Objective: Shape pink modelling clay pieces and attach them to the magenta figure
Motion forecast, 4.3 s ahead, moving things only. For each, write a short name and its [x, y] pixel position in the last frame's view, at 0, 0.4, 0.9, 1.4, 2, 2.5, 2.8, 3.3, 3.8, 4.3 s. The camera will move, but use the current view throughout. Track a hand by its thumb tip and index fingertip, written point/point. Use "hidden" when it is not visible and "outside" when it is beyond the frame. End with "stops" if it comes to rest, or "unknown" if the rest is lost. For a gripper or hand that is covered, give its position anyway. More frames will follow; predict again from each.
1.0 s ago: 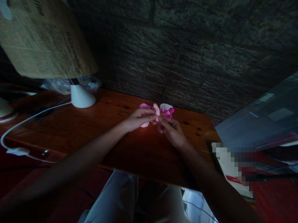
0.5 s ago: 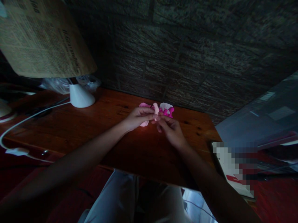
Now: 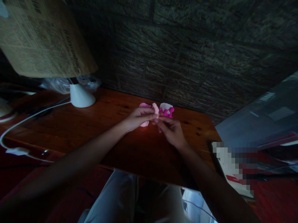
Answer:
left hand: [159, 117]/[157, 119] [159, 117]/[157, 120] [158, 117]/[159, 118] [159, 117]/[160, 118] [159, 114]/[158, 119] [159, 114]/[158, 118] [157, 112]/[157, 116] [156, 111]/[158, 112] stops

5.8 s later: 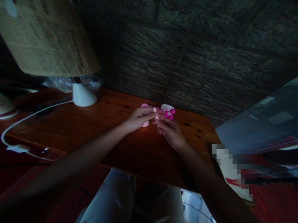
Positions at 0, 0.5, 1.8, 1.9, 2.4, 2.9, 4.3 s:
light pink clay strip: [156, 116] [156, 113] [155, 111] [157, 110] [156, 109] [156, 111] [156, 117]
right hand: [156, 122]/[154, 118] [157, 120]/[155, 119] [159, 118]/[153, 125] [158, 119]/[153, 124] [158, 119]/[153, 123] [156, 122]/[151, 126] [155, 122]/[151, 125]

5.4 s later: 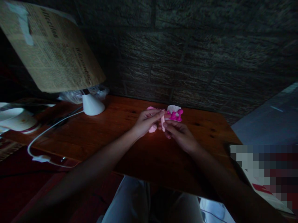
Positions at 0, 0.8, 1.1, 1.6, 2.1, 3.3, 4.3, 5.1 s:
light pink clay strip: [163, 121] [163, 125] [163, 123] [162, 117] [161, 115] [161, 123] [162, 139] [162, 139]
light pink clay lump: [153, 128] [153, 128] [153, 128] [153, 128] [153, 128] [153, 131] [165, 122] [163, 123]
left hand: [165, 113]/[168, 116] [165, 116]/[164, 116] [165, 114]/[165, 113] [163, 113]/[161, 110] [161, 111]/[159, 110] [158, 127]/[159, 119] [164, 126]/[167, 116] [169, 125]/[158, 123]
right hand: [163, 124]/[160, 129] [165, 129]/[160, 130] [165, 127]/[160, 128] [166, 122]/[161, 124] [164, 123]/[160, 124] [161, 129]/[160, 130] [163, 127]/[162, 120] [160, 129]/[161, 119]

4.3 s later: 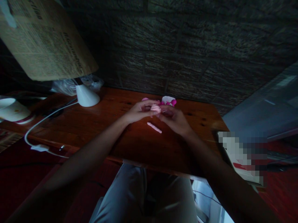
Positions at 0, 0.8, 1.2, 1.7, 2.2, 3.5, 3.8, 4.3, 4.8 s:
light pink clay lump: [156, 109] [155, 111] [155, 113] [157, 115] [157, 114] [128, 103] [125, 117] [122, 116] [122, 116]
small light pink clay piece: hidden hidden hidden hidden hidden [165, 108] [158, 114] [158, 110] [156, 113]
left hand: [157, 115]/[160, 106] [161, 113]/[151, 113] [162, 114]/[159, 114] [160, 112]/[160, 115] [160, 111]/[160, 112] [134, 94]/[132, 104] [132, 113]/[132, 114] [160, 115]/[160, 116] [156, 115]/[158, 114]
right hand: [156, 116]/[155, 110] [153, 118]/[154, 109] [156, 117]/[154, 112] [160, 115]/[156, 111] [160, 111]/[156, 110] [167, 104]/[165, 103] [159, 112]/[160, 108] [159, 111]/[160, 108] [156, 115]/[157, 113]

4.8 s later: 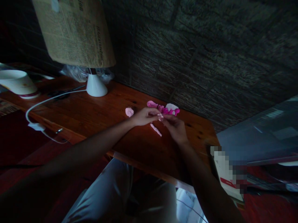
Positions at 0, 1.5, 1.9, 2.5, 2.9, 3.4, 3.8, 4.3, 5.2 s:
left hand: [161, 119]/[162, 118] [163, 116]/[162, 114] [163, 118]/[162, 118] [163, 115]/[160, 118] [164, 119]/[161, 121] [164, 121]/[160, 123] [165, 119]/[158, 124] [164, 122]/[161, 125] [164, 119]/[163, 122]

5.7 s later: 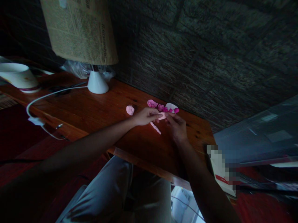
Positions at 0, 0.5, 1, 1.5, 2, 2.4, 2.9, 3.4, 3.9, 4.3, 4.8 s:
right hand: [165, 114]/[163, 115] [164, 117]/[164, 125] [165, 116]/[164, 126] [166, 116]/[163, 127] [163, 117]/[163, 126] [163, 116]/[161, 124] [161, 117]/[161, 123] [161, 118]/[160, 120] [160, 119]/[160, 121] [160, 119]/[160, 120] [160, 118]/[160, 118]

